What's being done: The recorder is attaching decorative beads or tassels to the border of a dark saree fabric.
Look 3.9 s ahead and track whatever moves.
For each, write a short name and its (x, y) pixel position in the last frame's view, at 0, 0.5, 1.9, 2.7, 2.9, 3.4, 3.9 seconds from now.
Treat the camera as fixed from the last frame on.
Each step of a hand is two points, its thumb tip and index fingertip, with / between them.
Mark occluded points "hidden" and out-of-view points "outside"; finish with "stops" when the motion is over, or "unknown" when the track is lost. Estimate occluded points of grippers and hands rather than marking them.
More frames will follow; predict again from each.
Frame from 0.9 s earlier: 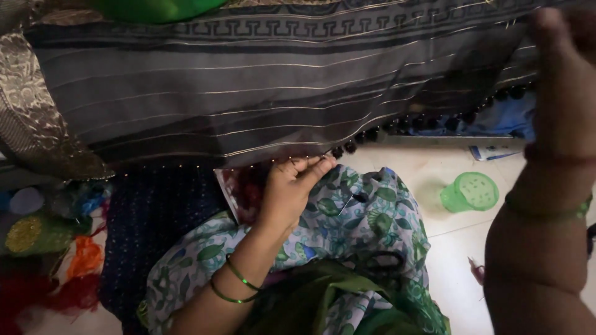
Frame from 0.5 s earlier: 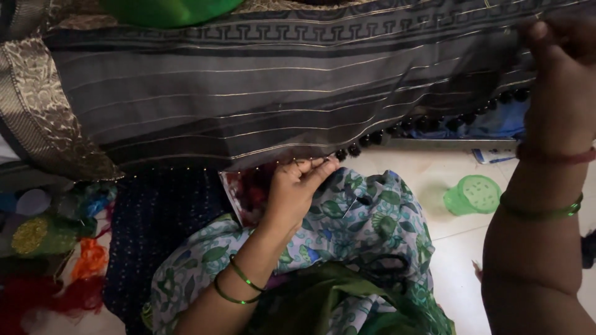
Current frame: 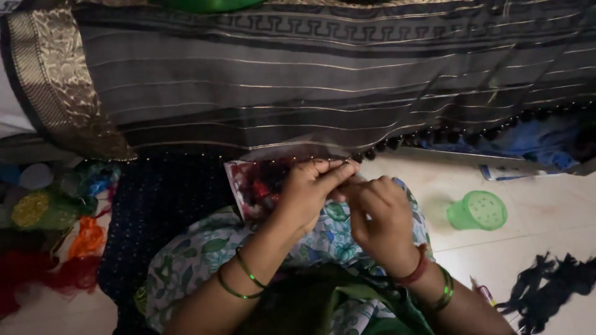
dark grey saree with gold border: (321, 79) (302, 84) (297, 90) (293, 77) (300, 76) (309, 82) (303, 80)
left hand: (348, 169)/(355, 166) (327, 155)/(339, 153) (343, 175)/(343, 168) (321, 165)/(314, 161) (327, 160)/(331, 155) (326, 162)/(329, 155) (307, 167)/(315, 157)
right hand: (359, 200)/(347, 186) (529, 177)/(519, 183) (364, 167)/(364, 164) (324, 142)/(316, 141) (347, 137)/(340, 136) (357, 172)/(349, 165) (319, 144)/(307, 142)

